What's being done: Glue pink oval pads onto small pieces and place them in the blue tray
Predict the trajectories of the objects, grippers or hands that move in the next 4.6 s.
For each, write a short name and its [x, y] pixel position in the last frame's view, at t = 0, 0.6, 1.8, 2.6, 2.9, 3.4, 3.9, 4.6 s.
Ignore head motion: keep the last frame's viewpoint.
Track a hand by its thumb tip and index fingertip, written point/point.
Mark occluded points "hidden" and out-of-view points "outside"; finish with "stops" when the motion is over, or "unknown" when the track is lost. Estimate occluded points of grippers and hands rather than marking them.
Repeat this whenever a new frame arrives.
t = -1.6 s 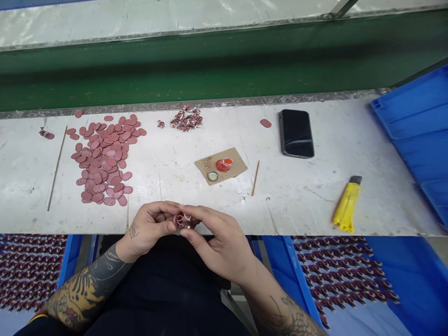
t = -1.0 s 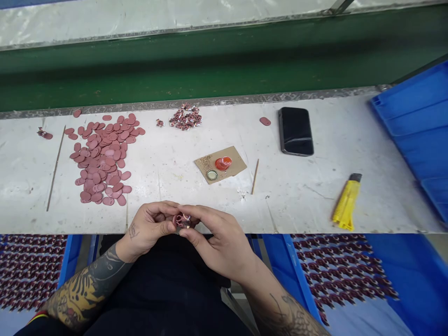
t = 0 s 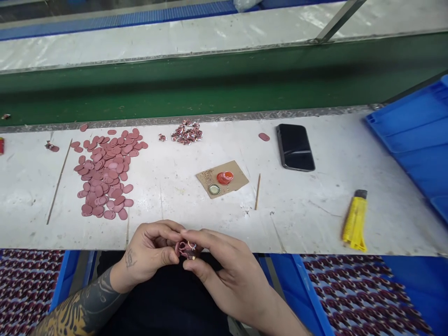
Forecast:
small maroon figurine with oval base: [186, 249] [186, 250] [189, 246] [187, 255] [191, 238] [189, 226] stops
short wooden glue stick: [258, 191] [258, 191] [258, 191] [258, 191] [266, 188] [267, 226] [252, 293] [242, 283]
left hand: [181, 258]/[181, 241] [181, 258]/[181, 241] [183, 253]/[184, 238] [181, 265]/[183, 241] [185, 246]/[185, 230] [189, 237]/[185, 220] [195, 242]/[187, 226] [196, 243]/[188, 227]
right hand: [186, 259]/[178, 237] [187, 258]/[176, 241] [188, 260]/[182, 225] [265, 202]/[272, 193] [262, 193]/[263, 202] [260, 231]/[262, 238] [223, 261]/[224, 279] [218, 259]/[216, 274]

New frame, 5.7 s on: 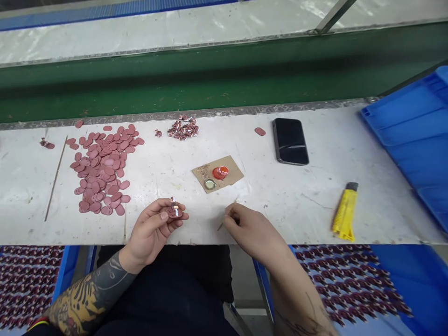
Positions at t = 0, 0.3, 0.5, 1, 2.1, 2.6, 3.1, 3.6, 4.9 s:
small maroon figurine with oval base: [175, 211] [179, 213] [185, 217] [193, 221] [195, 224] [192, 224] [191, 229] [193, 222] [355, 326]
short wooden glue stick: [227, 214] [224, 203] stops
left hand: [169, 213]/[173, 205] [174, 215]/[176, 206] [182, 222]/[183, 210] [192, 231]/[188, 213] [196, 237]/[185, 219] [185, 218]/[189, 219] [185, 218]/[188, 231] [191, 228]/[190, 219] unknown
right hand: [229, 217]/[230, 223] [222, 213]/[222, 217] [210, 222]/[207, 223] [201, 228]/[197, 230] [198, 229]/[196, 234] [210, 224]/[200, 216] [201, 224]/[189, 220] [208, 225]/[201, 211] [360, 326]/[360, 325]

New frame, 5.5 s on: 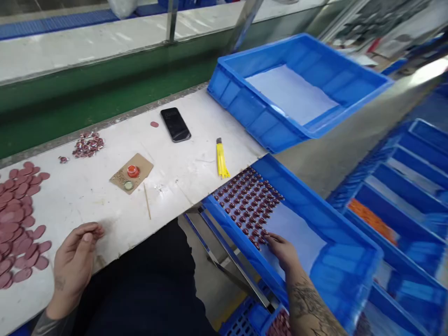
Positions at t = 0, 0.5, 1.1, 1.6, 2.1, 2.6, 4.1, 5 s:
short wooden glue stick: [147, 201] [147, 201] [150, 201] [152, 201] [157, 192] [149, 182] [134, 206] [139, 203]
pink oval pad: hidden hidden hidden [36, 201] [92, 220] [117, 219] stops
left hand: [91, 233]/[91, 228] [92, 235]/[98, 232] [8, 230]/[9, 222] [34, 201]/[38, 201] [91, 221]/[93, 220] [116, 221]/[117, 219] stops
right hand: [262, 228]/[261, 233] [232, 207]/[237, 202] [150, 209]/[149, 212] [159, 206]/[157, 207] [155, 198]/[150, 195] [133, 188]/[131, 189] [123, 212]/[117, 215] [125, 210]/[124, 212]

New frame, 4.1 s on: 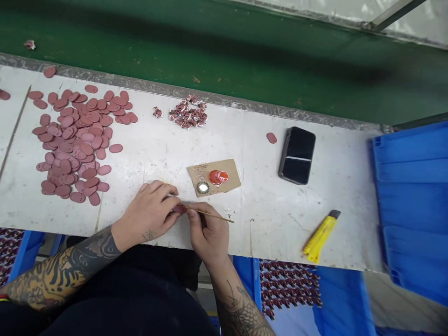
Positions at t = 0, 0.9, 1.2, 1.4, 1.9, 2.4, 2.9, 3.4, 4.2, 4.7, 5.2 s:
short wooden glue stick: [208, 214] [213, 214] [234, 195] [233, 194] [223, 212] [207, 214] [205, 214] [223, 219] [233, 197] [210, 216] [205, 214]
right hand: [191, 209]/[185, 208] [194, 209]/[189, 208] [214, 192]/[212, 189] [213, 191]/[210, 189] [201, 207]/[199, 204] [192, 212]/[186, 211] [190, 212]/[185, 211] [201, 212]/[198, 210] [214, 193]/[212, 191] [193, 213]/[188, 213] [189, 212]/[184, 212]

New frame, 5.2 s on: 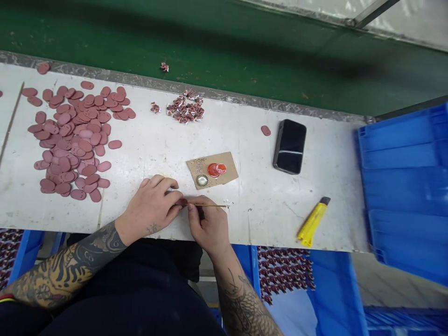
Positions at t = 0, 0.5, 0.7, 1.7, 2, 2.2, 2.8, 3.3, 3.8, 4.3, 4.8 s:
short wooden glue stick: [206, 205] [250, 195] [246, 188] stops
pink oval pad: [182, 202] [179, 202] [179, 202] [165, 194] [181, 235] [178, 234] [171, 232] stops
small maroon and white figurine: [165, 67] [165, 67] [165, 67] [185, 198] [191, 252] [182, 270] [187, 241] [181, 236] stops
left hand: [178, 204]/[178, 200] [179, 202]/[178, 200] [176, 203]/[178, 202] [169, 196]/[170, 195] [185, 242]/[189, 230] [181, 247]/[180, 242] [167, 239]/[173, 221] [169, 240]/[173, 224] [171, 241]/[173, 223] stops
right hand: [190, 204]/[185, 204] [250, 194]/[239, 181] [261, 162]/[256, 150] [177, 200]/[184, 195] [184, 261]/[186, 250] [176, 280]/[179, 274] [188, 246]/[187, 227] [181, 244]/[177, 222] [181, 247]/[175, 225] [177, 248]/[171, 226] [180, 245]/[171, 223]

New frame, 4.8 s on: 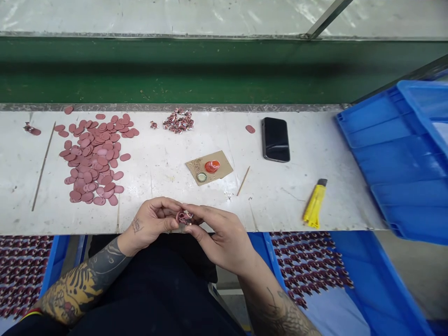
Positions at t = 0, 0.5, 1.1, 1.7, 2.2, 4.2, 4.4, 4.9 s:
pink oval pad: [180, 217] [181, 218] [181, 217] [181, 217] [179, 217] [379, 285] [360, 301] [316, 288]
small maroon and white figurine: [186, 217] [186, 218] [186, 217] [187, 217] [184, 216] [382, 283] [362, 299] [319, 287]
right hand: [188, 226]/[178, 205] [188, 224]/[177, 206] [188, 222]/[177, 206] [188, 222]/[178, 205] [187, 222]/[177, 205] [382, 286]/[372, 283] [372, 300]/[371, 301] [323, 290]/[324, 292]

